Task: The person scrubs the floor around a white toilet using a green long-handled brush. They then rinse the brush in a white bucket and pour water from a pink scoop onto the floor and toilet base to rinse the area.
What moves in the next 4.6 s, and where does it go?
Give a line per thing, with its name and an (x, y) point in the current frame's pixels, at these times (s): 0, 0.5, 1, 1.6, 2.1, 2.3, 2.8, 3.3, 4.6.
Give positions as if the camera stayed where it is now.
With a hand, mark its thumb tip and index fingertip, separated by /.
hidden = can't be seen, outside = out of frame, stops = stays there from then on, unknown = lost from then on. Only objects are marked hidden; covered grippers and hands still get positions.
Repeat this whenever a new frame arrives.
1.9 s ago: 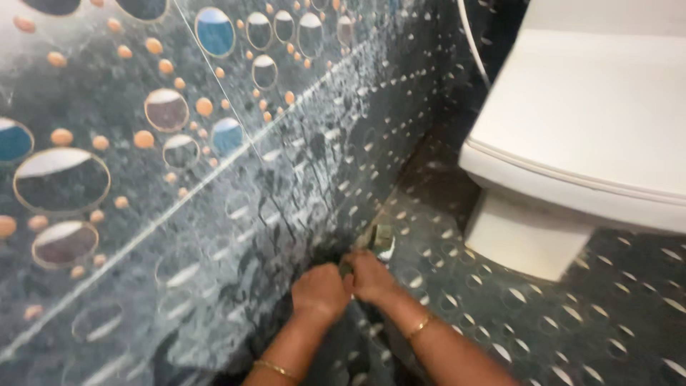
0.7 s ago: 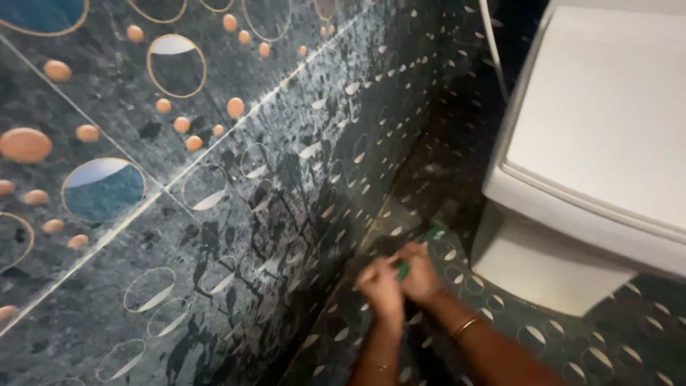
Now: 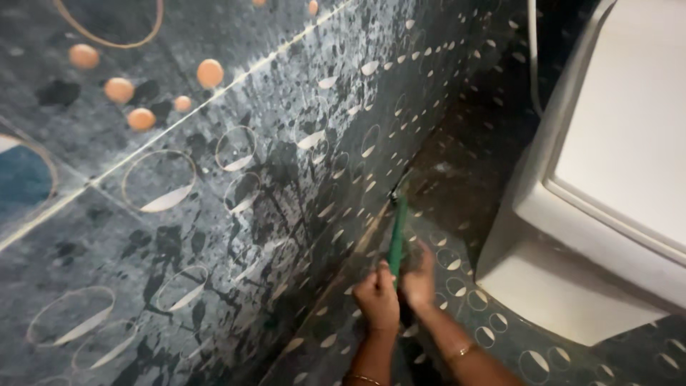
green long-handled brush: (397, 241) (438, 223) (468, 209) (394, 220) (438, 251) (424, 251) outside outside (422, 321)
left hand: (382, 264)/(390, 277) (408, 255)/(398, 254) (360, 264)/(357, 267) (349, 285)/(347, 275) (340, 302)/(335, 293) (342, 316)/(334, 304) unknown
right hand: (397, 257)/(406, 241) (466, 209)/(465, 214) (447, 246)/(456, 236) (381, 276)/(377, 268) (437, 232)/(430, 231) (415, 235)/(405, 250) (470, 306)/(388, 330) (388, 385)/(392, 340) (382, 339)/(390, 332)

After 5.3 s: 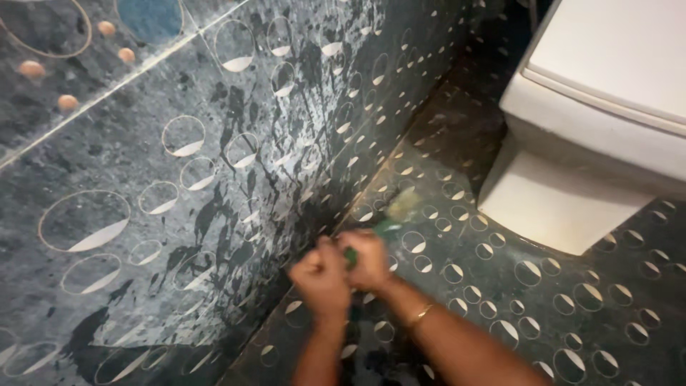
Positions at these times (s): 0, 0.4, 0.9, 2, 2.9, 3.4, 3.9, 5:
green long-handled brush: (373, 235) (365, 211) (357, 261) (405, 237) (305, 289) (317, 293) (302, 243) (392, 264)
left hand: (328, 243)/(340, 273) (368, 248)/(360, 268) (267, 234)/(271, 254) (344, 238)/(356, 252) (199, 287)/(224, 310) (233, 298)/(247, 317) (244, 257)/(257, 267) (299, 248)/(312, 273)
right hand: (333, 262)/(343, 250) (353, 253)/(351, 241) (318, 271)/(325, 257) (369, 263)/(378, 250) (260, 297)/(271, 302) (288, 302)/(294, 298) (280, 258)/(294, 250) (366, 269)/(368, 263)

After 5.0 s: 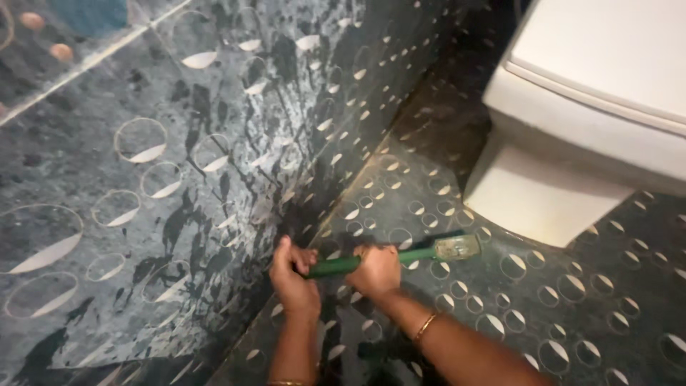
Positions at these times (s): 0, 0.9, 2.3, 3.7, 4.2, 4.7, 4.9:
green long-handled brush: (381, 258) (436, 220) (591, 192) (480, 167) (426, 140) (520, 147) (514, 162)
left hand: (286, 243)/(300, 268) (394, 198)/(391, 215) (463, 157)/(450, 196) (314, 142)/(319, 195) (241, 138)/(266, 191) (351, 73)/(353, 121) (397, 91)/(400, 126)
right hand: (354, 263)/(356, 257) (384, 217)/(396, 218) (521, 204)/(536, 191) (423, 194)/(423, 164) (390, 177)/(382, 147) (466, 160)/(466, 135) (468, 171)/(471, 143)

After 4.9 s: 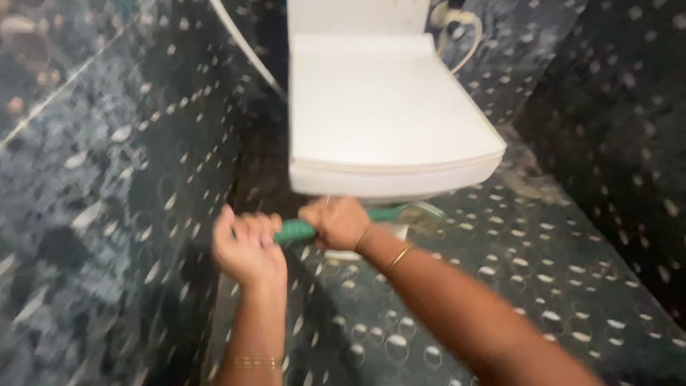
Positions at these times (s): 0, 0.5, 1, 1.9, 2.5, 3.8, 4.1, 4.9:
green long-handled brush: (338, 222) (332, 226) (285, 254) (294, 255) (248, 240) (389, 226) (180, 232) (190, 229)
left hand: (217, 207)/(233, 236) (198, 230)/(223, 273) (104, 313)/(151, 316) (90, 354)/(163, 345) (55, 360)/(139, 348) (348, 271)/(339, 271) (45, 347)/(55, 355) outside
right hand: (311, 237)/(302, 217) (306, 249)/(301, 232) (274, 235)/(281, 230) (282, 237)/(300, 241) (246, 234)/(260, 235) (380, 228)/(372, 211) (179, 226)/(191, 222) (209, 227)/(210, 216)

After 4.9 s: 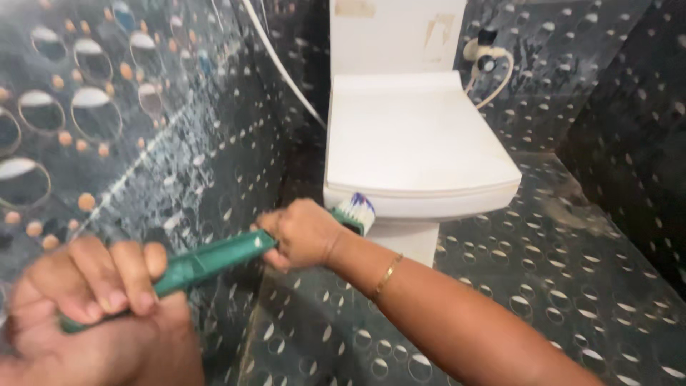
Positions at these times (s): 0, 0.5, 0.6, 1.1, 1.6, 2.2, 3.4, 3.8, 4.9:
green long-handled brush: (252, 246) (424, 216) (377, 230) (274, 249) (345, 268) (386, 286) (405, 247) (357, 267) (332, 271)
left hand: (7, 347)/(114, 339) (296, 217)/(322, 248) (213, 230)/(257, 259) (104, 289)/(171, 302) (317, 312)/(316, 325) outside (308, 262)/(316, 265) (275, 289)/(298, 310) (265, 323)/(281, 333)
right hand: (263, 246)/(264, 237) (424, 222)/(427, 215) (385, 236)/(383, 225) (279, 247)/(288, 245) (337, 259)/(351, 256) (365, 280)/(379, 277) (407, 251)/(401, 243) (345, 263)/(350, 255) (336, 267)/(333, 258)

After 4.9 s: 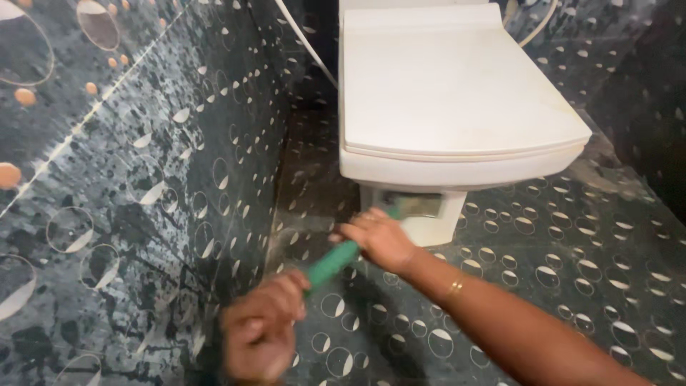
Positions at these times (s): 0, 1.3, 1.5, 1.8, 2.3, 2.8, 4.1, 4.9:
green long-handled brush: (345, 253) (281, 249) (361, 249) (383, 263) (397, 255) (364, 243) (370, 278) (421, 275)
left hand: (264, 329)/(286, 335) (144, 333)/(178, 349) (245, 302)/(263, 320) (322, 262)/(326, 286) (331, 266)/(343, 292) (260, 255)/(278, 283) (297, 282)/(313, 309) (352, 285)/(363, 310)
right hand: (348, 244)/(344, 234) (298, 243)/(283, 236) (363, 243)/(354, 238) (371, 252)/(373, 247) (394, 252)/(393, 252) (360, 226)/(362, 225) (361, 268)/(360, 265) (417, 265)/(418, 265)

